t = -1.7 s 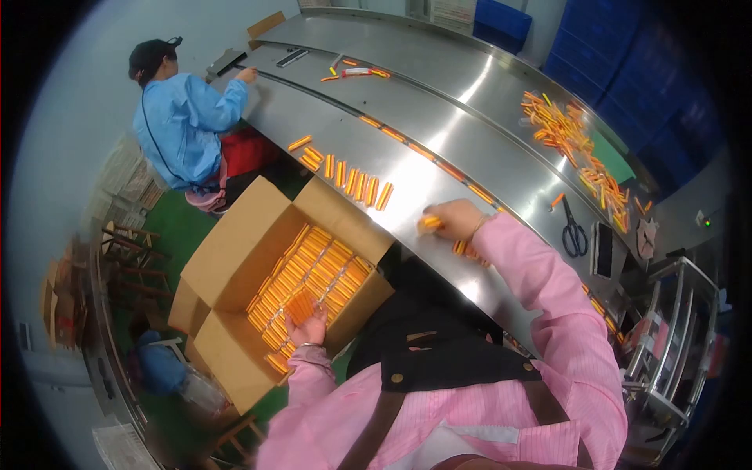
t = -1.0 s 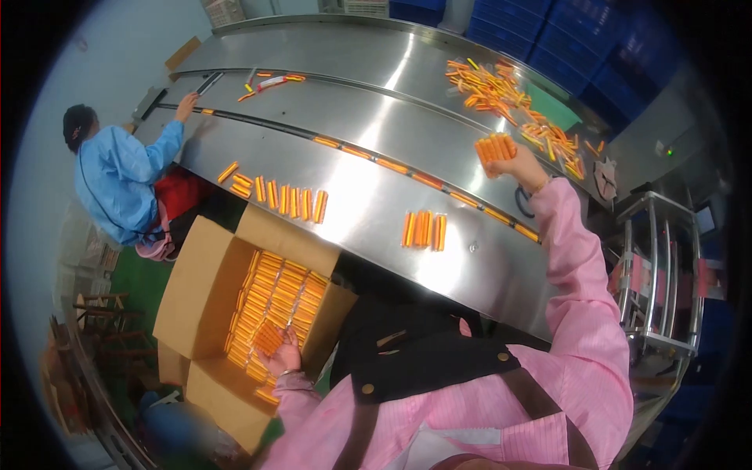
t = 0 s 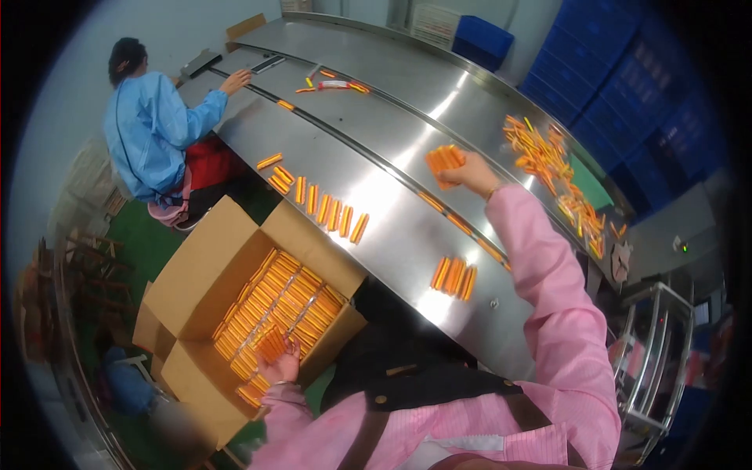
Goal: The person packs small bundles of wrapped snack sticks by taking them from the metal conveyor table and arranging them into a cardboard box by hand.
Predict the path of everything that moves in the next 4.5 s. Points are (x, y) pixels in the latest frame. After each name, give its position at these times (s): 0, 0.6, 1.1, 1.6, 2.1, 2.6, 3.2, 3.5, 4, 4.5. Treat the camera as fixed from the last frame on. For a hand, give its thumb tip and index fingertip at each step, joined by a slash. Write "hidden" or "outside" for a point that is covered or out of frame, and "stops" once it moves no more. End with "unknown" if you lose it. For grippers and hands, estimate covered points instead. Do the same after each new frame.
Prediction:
bunch of orange wrapped snack sticks: (271, 345) (271, 347) (271, 351) (274, 352) (276, 351) (273, 358) (244, 405) (244, 405) hidden hidden
bunch of orange wrapped snack sticks: (445, 163) (423, 179) (416, 177) (414, 183) (408, 178) (383, 179) (295, 345) (312, 346) (345, 346) (484, 234)
left hand: (254, 352)/(266, 336) (253, 350)/(269, 330) (251, 352)/(267, 335) (254, 353)/(270, 337) (255, 352)/(272, 335) (253, 359)/(269, 341) (278, 353)/(289, 340) (325, 350)/(330, 345) (274, 361)/(272, 352) (268, 365)/(267, 356)
right hand: (441, 175)/(443, 166) (425, 191)/(428, 182) (415, 191)/(420, 179) (409, 193)/(419, 183) (403, 181)/(414, 176) (383, 177)/(391, 172) (347, 251)/(342, 224) (346, 364)/(318, 346) (355, 355)/(343, 336) (474, 250)/(476, 237)

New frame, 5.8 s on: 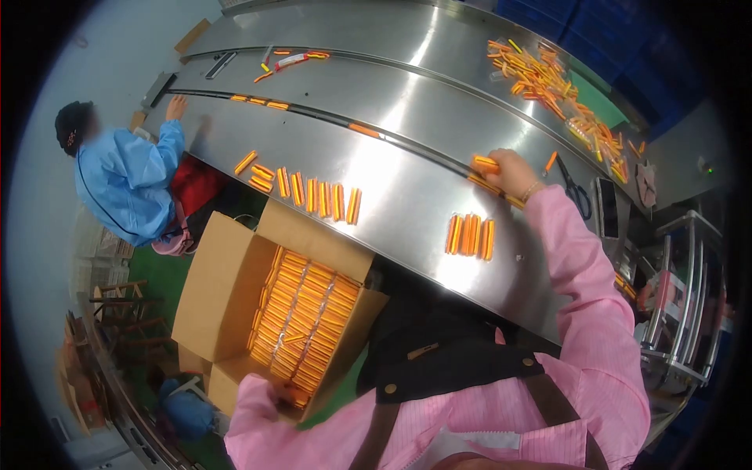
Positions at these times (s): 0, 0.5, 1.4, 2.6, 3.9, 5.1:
bunch of orange wrapped snack sticks: (485, 164) (483, 159) (428, 149) (341, 345) (485, 210) (443, 156)
left hand: (294, 381)/(300, 372) (277, 398)/(285, 390) (306, 360)/(316, 334) (311, 345)/(322, 343) (262, 345)/(264, 343) (267, 345)/(262, 343)
right hand: (488, 174)/(490, 162) (482, 170)/(488, 157) (427, 154)/(436, 143) (351, 341)/(341, 334) (473, 221)/(475, 203) (445, 165)/(447, 151)

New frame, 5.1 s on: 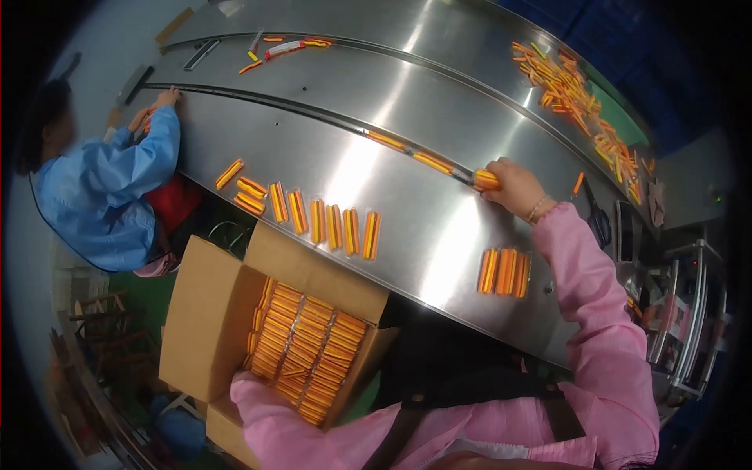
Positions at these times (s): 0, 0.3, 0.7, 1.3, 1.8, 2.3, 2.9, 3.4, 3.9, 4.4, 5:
bunch of orange wrapped snack sticks: (486, 180) (496, 165) (415, 143) (404, 146) (453, 168) (447, 152) (448, 166) hidden hidden hidden hidden
orange snack stick packet: hidden hidden (227, 382) (452, 271) (452, 271) (452, 271) (452, 271) (452, 234) hidden hidden hidden
orange snack stick packet: hidden hidden hidden hidden hidden hidden (247, 345) (233, 370) (350, 316) (474, 231) (469, 201)
left hand: (264, 385)/(257, 381) (253, 376)/(249, 376) (221, 386)/(220, 389) (417, 274)/(404, 260) (238, 375)/(233, 379) (246, 336)/(249, 334) (243, 347)/(242, 346) (227, 373)/(227, 376) (345, 316)/(339, 312) (356, 330)/(351, 316) (237, 405)/(240, 404)
right hand: (490, 191)/(491, 174) (492, 177)/(495, 162) (418, 157)/(422, 141) (404, 161)/(410, 143) (444, 174)/(446, 159) (441, 161)/(449, 145) (451, 178)/(458, 159) (469, 245)/(468, 232) (474, 245)/(466, 207) (482, 243)/(484, 228) (476, 211)/(477, 193)

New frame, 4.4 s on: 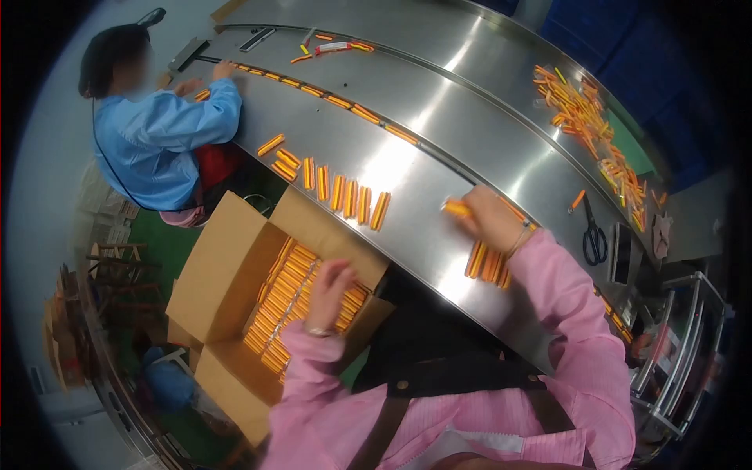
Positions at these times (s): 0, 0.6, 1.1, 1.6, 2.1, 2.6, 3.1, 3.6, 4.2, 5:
bunch of orange wrapped snack sticks: (489, 264) (489, 264) (489, 264) (489, 264) (480, 266) (506, 258) (458, 287) (453, 275) (452, 266) (457, 263)
orange snack stick packet: (457, 209) (461, 191) hidden hidden hidden hidden hidden hidden hidden hidden
orange snack stick packet: hidden hidden hidden hidden hidden (242, 307) (442, 290) hidden hidden hidden
left hand: (350, 271)/(349, 262) (235, 346)/(238, 347) (244, 292)/(247, 292) (260, 293)/(267, 287) (253, 287)/(261, 292) (234, 312)/(236, 312) (439, 289)/(443, 284) (335, 280)/(338, 279) (266, 273)/(267, 274) (266, 269)/(266, 273)
right hand: (462, 220)/(466, 208) (467, 199)/(469, 185) (506, 221)/(507, 208) (507, 265)/(474, 237) (484, 262)/(467, 251) (490, 275)/(495, 250) (450, 309)/(438, 289) (454, 292)/(443, 270) (448, 274)/(438, 251) (456, 267)/(454, 243)

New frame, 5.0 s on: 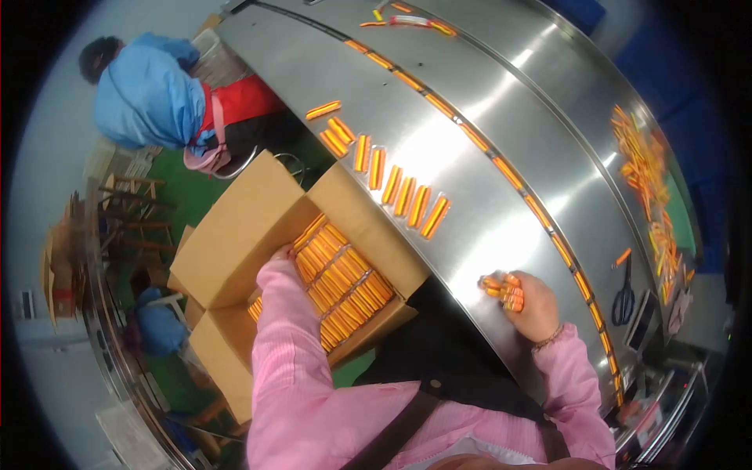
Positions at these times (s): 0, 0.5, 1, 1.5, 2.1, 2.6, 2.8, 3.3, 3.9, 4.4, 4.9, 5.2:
bunch of orange wrapped snack sticks: (504, 290) (551, 298) (573, 299) (571, 308) (558, 308) (562, 312) (563, 313) (597, 267) (551, 195) (569, 221) (582, 234) (587, 230)
orange snack stick packet: hidden (273, 261) (457, 260) (509, 268) stops
small bunch of orange snack packets: hidden hidden hidden hidden hidden hidden hidden hidden (297, 230) (279, 252) (303, 280) (299, 284)
left hand: (288, 241)/(287, 245) (262, 268)/(257, 270) (449, 288)/(441, 270) (475, 268)/(464, 247) (303, 230)/(294, 242) (328, 225)/(319, 223) (323, 218)/(322, 214) (332, 224)/(324, 231) (301, 220)/(286, 232) (279, 245)/(266, 257) (301, 277)/(286, 283) (297, 281)/(281, 286)
right hand: (509, 300)/(515, 275) (535, 319)/(554, 290) (570, 324)/(587, 303) (562, 329)/(581, 305) (546, 314)/(572, 292) (548, 319)/(573, 295) (553, 316)/(576, 293) (599, 275)/(610, 255) (560, 208)/(567, 187) (579, 240)/(589, 219) (590, 259)/(601, 239) (586, 259)/(601, 233)

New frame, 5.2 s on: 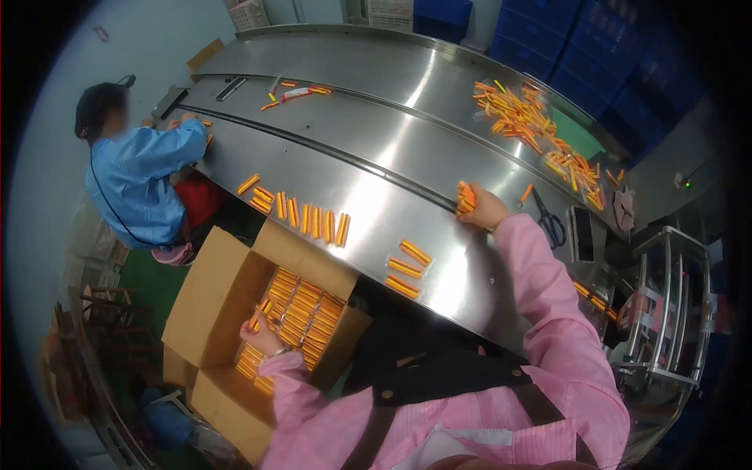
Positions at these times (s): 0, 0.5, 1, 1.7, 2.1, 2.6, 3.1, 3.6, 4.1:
bunch of orange wrapped snack sticks: (465, 197) (458, 199) (474, 211) (491, 225) (503, 226) (503, 225) (477, 212) hidden hidden
small bunch of orange snack packets: (259, 315) (262, 311) (264, 310) (270, 308) (266, 304) (271, 307) (303, 291) (404, 269) hidden
left hand: (256, 312)/(246, 320) (261, 308)/(251, 316) (263, 308)/(254, 314) (267, 305)/(257, 312) (263, 303)/(253, 308) (268, 306)/(259, 311) (296, 290)/(288, 287) (422, 277)/(415, 270) (411, 284)/(418, 249)
right hand: (463, 216)/(468, 192) (456, 216)/(459, 193) (468, 223)/(477, 208) (496, 228)/(499, 223) (503, 234)/(507, 223) (505, 234)/(506, 220) (477, 226)/(479, 207) (421, 299)/(413, 270) (496, 236)/(504, 227)

